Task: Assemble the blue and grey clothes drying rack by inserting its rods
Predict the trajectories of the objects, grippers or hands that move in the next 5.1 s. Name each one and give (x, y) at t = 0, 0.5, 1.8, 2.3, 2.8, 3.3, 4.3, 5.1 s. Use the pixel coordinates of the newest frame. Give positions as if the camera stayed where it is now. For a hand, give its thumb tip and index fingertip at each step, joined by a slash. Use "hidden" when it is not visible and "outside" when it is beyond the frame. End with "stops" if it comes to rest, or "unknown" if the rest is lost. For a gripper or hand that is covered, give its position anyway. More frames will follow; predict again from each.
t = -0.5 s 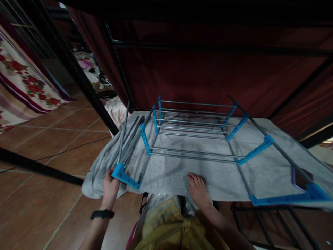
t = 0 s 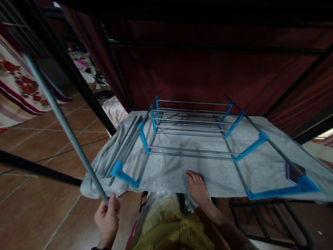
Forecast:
grey metal rod: (70, 135) (112, 150) (183, 186) (187, 179) (185, 172) (188, 168) (188, 171) (190, 170)
left hand: (115, 195)/(114, 208) (126, 211)/(123, 221) (158, 197)/(159, 194) (165, 187)/(165, 186) (160, 175)/(161, 174) (155, 167)/(151, 162) (150, 168)/(146, 167) (168, 170)/(166, 170)
right hand: (191, 182)/(185, 175) (191, 182)/(186, 174) (225, 173)/(225, 171) (229, 171)/(230, 171) (231, 171)/(231, 171) (233, 173)/(232, 173) (232, 173)/(231, 173) (229, 173)/(231, 174)

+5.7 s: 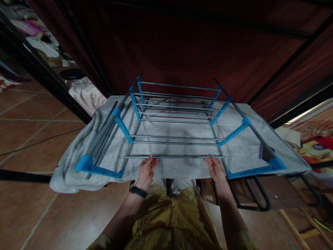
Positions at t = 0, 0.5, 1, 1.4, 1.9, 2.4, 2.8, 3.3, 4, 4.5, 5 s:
left hand: (153, 156)/(152, 159) (154, 158)/(152, 157) (155, 156)/(152, 157) (157, 157)/(155, 157) (158, 156)/(155, 159) (157, 158)/(154, 160) (158, 158)/(155, 159) (157, 159)/(156, 160) (141, 155)/(143, 155) (137, 155)/(138, 155) (143, 156)/(143, 157)

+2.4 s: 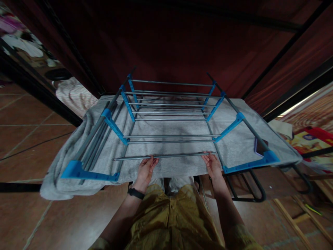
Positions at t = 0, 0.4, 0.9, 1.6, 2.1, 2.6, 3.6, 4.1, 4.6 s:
grey metal rod: (165, 156) (166, 156) (166, 156) (168, 156) (171, 156) (176, 157) stops
left hand: (153, 158)/(150, 161) (154, 158)/(151, 159) (153, 159)/(152, 160) (137, 156)/(138, 156) (133, 157)/(133, 156) (139, 157)/(139, 158) (128, 160)/(128, 158) (129, 160)/(129, 159) (131, 158)/(132, 158)

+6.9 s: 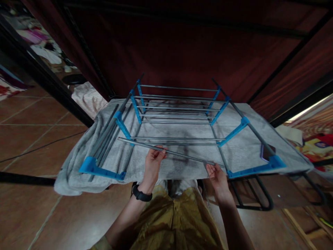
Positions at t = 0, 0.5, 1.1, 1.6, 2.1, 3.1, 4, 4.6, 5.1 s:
grey metal rod: (173, 153) (161, 150) (144, 143) (134, 136) (129, 125) (145, 90) (198, 144) (182, 158) (177, 160)
left hand: (166, 151)/(162, 148) (174, 153)/(169, 150) (167, 150)/(162, 144) (172, 152)/(166, 145) (175, 157)/(171, 150) (177, 166)/(176, 156) (149, 170)/(159, 159) (146, 173)/(154, 164) (144, 170)/(151, 163)
right hand: (215, 165)/(215, 165) (209, 165)/(210, 164) (208, 165)/(209, 165) (199, 168)/(201, 168) (191, 170)/(192, 169) (180, 172)/(179, 171) (203, 157)/(204, 154) (210, 156)/(212, 155) (214, 157)/(215, 158)

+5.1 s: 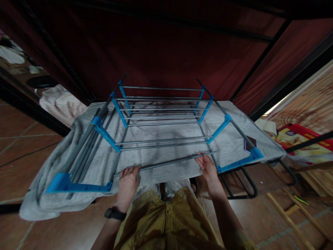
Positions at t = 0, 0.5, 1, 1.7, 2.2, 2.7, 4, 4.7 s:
left hand: (133, 178)/(141, 169) (132, 173)/(136, 168) (130, 173)/(131, 168) (129, 165)/(125, 160) (122, 166)/(123, 159) (123, 162)/(115, 161) (140, 163)/(136, 167) (141, 163)/(137, 167)

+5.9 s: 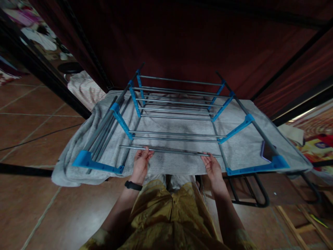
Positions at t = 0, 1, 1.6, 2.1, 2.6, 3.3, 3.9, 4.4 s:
grey metal rod: (171, 151) (167, 151) (164, 151) (163, 151) (157, 150) stops
left hand: (149, 148)/(147, 151) (156, 151)/(153, 150) (152, 149)/(149, 152) (156, 151)/(153, 151) (150, 148)/(147, 151) (152, 149)/(149, 152) (157, 150)/(153, 153) (158, 150)/(154, 154)

